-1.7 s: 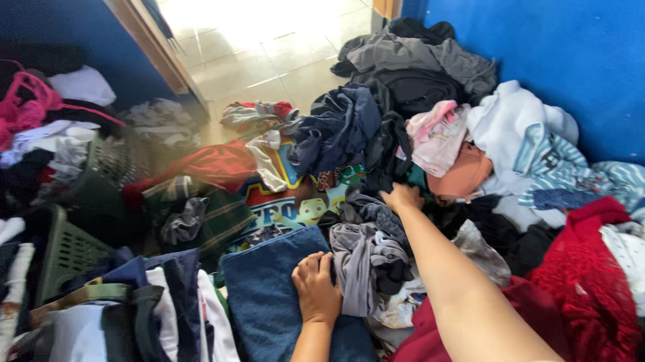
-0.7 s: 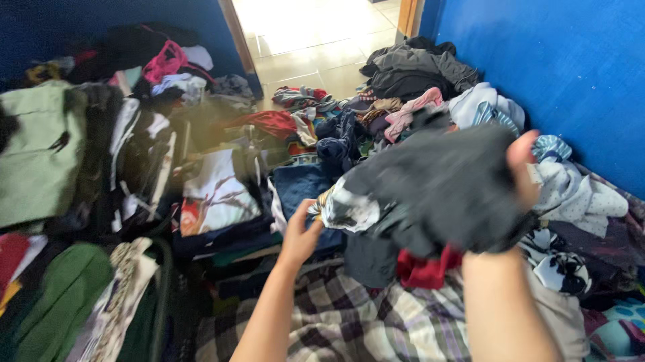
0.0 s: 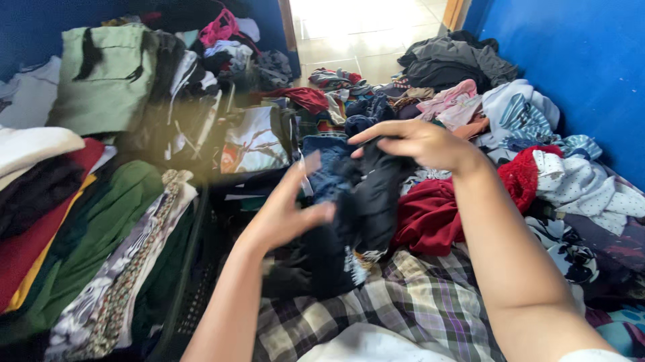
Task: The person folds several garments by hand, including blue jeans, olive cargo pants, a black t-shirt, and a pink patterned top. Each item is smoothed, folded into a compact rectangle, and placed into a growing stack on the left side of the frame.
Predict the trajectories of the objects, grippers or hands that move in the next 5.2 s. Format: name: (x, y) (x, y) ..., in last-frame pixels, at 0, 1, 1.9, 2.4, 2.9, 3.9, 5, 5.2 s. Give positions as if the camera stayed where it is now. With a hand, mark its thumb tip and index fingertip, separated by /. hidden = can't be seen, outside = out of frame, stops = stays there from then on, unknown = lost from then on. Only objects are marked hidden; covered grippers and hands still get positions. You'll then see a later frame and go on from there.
black printed t-shirt: (358, 216) (387, 210) (338, 192) (364, 216) (349, 232) (391, 170) (363, 208) (370, 225)
left hand: (330, 221)/(323, 170) (383, 206)/(373, 163) (271, 157)/(265, 132) (264, 174)/(283, 176) (274, 216)/(272, 207) (302, 151)/(307, 146) (265, 259)/(262, 229) (269, 290)/(259, 259)
right hand: (383, 146)/(360, 140) (393, 130)/(369, 99) (465, 109)/(459, 104) (465, 143)/(457, 136) (472, 215)/(461, 207) (496, 172)/(501, 170) (505, 252)/(490, 242) (495, 264)/(481, 256)

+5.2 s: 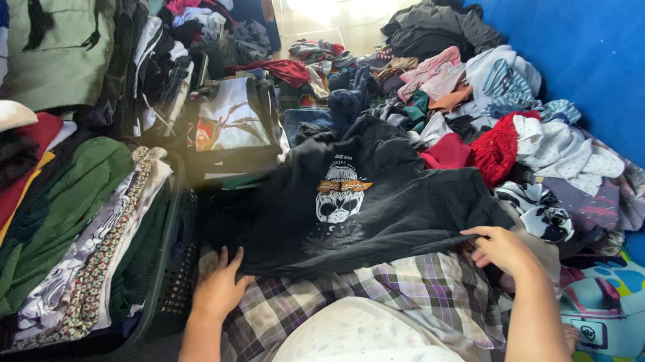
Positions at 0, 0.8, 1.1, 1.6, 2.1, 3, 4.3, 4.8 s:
black printed t-shirt: (353, 206) (361, 202) (353, 171) (361, 185) (351, 176) (345, 174) (345, 155) (307, 192)
left hand: (251, 274)/(240, 244) (291, 203)/(292, 177) (370, 236)/(380, 210) (336, 203)/(340, 172) (334, 210)/(322, 166) (330, 212)/(325, 176) (308, 195)/(303, 188) (253, 235)/(262, 211)
right hand: (475, 241)/(462, 234) (451, 182)/(464, 155) (383, 190)/(378, 165) (399, 174)/(396, 150) (346, 203)/(345, 182) (344, 203)/(335, 177) (298, 191)/(278, 180) (314, 218)/(293, 202)

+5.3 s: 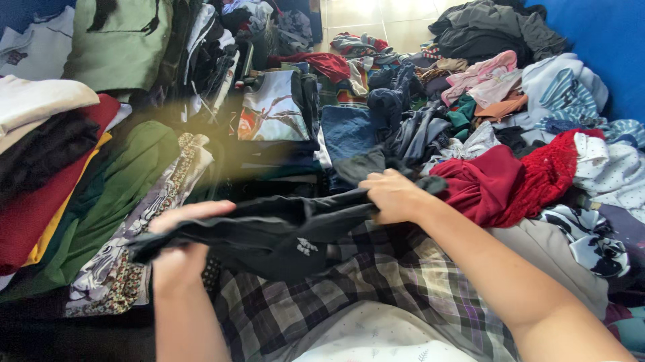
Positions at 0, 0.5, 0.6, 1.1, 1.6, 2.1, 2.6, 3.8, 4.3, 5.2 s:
black printed t-shirt: (292, 229) (302, 184) (306, 169) (351, 234) (329, 241) (335, 231) (314, 221) (394, 239) (385, 232) (383, 180)
left hand: (217, 218)/(222, 208) (163, 143)/(143, 112) (167, 141)/(145, 109) (224, 254)/(239, 233) (196, 254)/(240, 250) (190, 233)/(193, 213) (176, 187)/(162, 165) (280, 270)/(288, 254) (278, 253)/(271, 240) (233, 194)/(239, 174)
right hand: (376, 219)/(377, 204) (478, 155)/(472, 144) (507, 150)/(494, 137) (478, 228)/(459, 223) (349, 186)/(349, 187) (477, 238)/(473, 226) (465, 249)/(463, 235) (525, 225)/(515, 216) (509, 220)/(505, 197) (552, 166)/(541, 163)

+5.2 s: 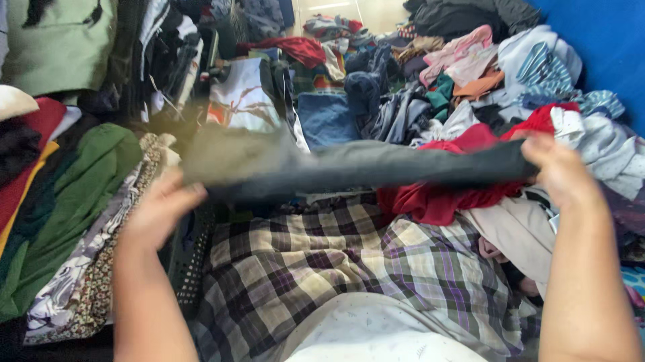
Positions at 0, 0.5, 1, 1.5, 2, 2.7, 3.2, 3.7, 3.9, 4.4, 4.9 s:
black printed t-shirt: (358, 169) (360, 227) (373, 219) (425, 206) (425, 205) (432, 213) (420, 212) (423, 205) (401, 200) (381, 201) (276, 76)
left hand: (201, 191)/(206, 170) (242, 268)/(230, 265) (273, 236)/(261, 225) (398, 258)/(395, 211) (370, 256)/(379, 221) (385, 247)/(379, 253) (384, 238)/(384, 238) (382, 228)/(387, 225) (351, 197)/(366, 200) (330, 217)/(338, 206) (213, 92)/(220, 63)
right hand: (527, 146)/(516, 143) (482, 200)/(490, 181) (359, 238)/(353, 205) (452, 214)/(438, 187) (452, 184)/(463, 175) (415, 213)/(408, 195) (448, 192)/(448, 200) (436, 211)/(420, 207) (427, 202)/(409, 201) (421, 183)/(400, 187) (327, 62)/(310, 65)

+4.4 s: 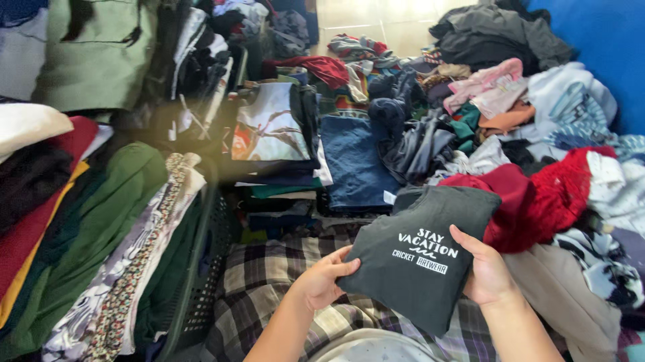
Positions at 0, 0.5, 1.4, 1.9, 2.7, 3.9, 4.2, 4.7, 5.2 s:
black printed t-shirt: (421, 251) (322, 121) (138, 29) (127, 32) (132, 33) (100, 48) stops
pink patterned top: (487, 87) (487, 87) (487, 87) (487, 87) (487, 87) (487, 87) (487, 87) (483, 93) (474, 101)
left hand: (358, 256)/(365, 243) (251, 127)/(261, 98) (159, 46)/(132, 42) (147, 37)/(112, 25) (177, 38)/(167, 22) (361, 109)/(363, 102) (404, 173)/(398, 149) (411, 189)/(390, 156) (404, 167)/(398, 161)
right hand: (456, 227)/(431, 228) (370, 103)/(350, 104) (172, 59)/(170, 74) (189, 91)/(192, 68) (164, 27)/(165, 21) (374, 169)/(380, 153) (430, 170)/(433, 151) (471, 119)/(474, 116) (444, 157)/(439, 160)

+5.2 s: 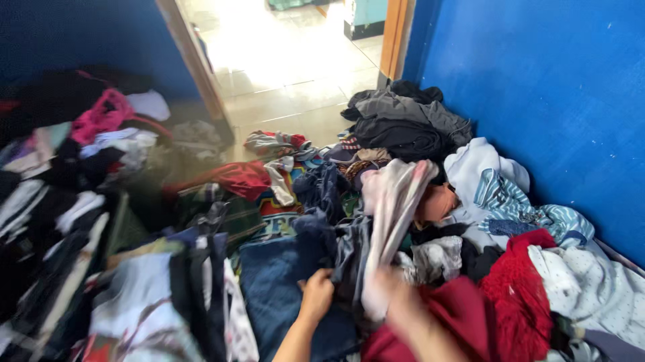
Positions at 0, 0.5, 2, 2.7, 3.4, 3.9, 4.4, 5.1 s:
pink patterned top: (393, 216) outside outside outside outside outside outside outside
left hand: (342, 281)/(334, 267) outside outside outside outside outside outside outside
right hand: (384, 261)/(379, 266) (360, 348)/(350, 344) outside outside outside outside/(520, 352) (555, 199)/(544, 205) outside

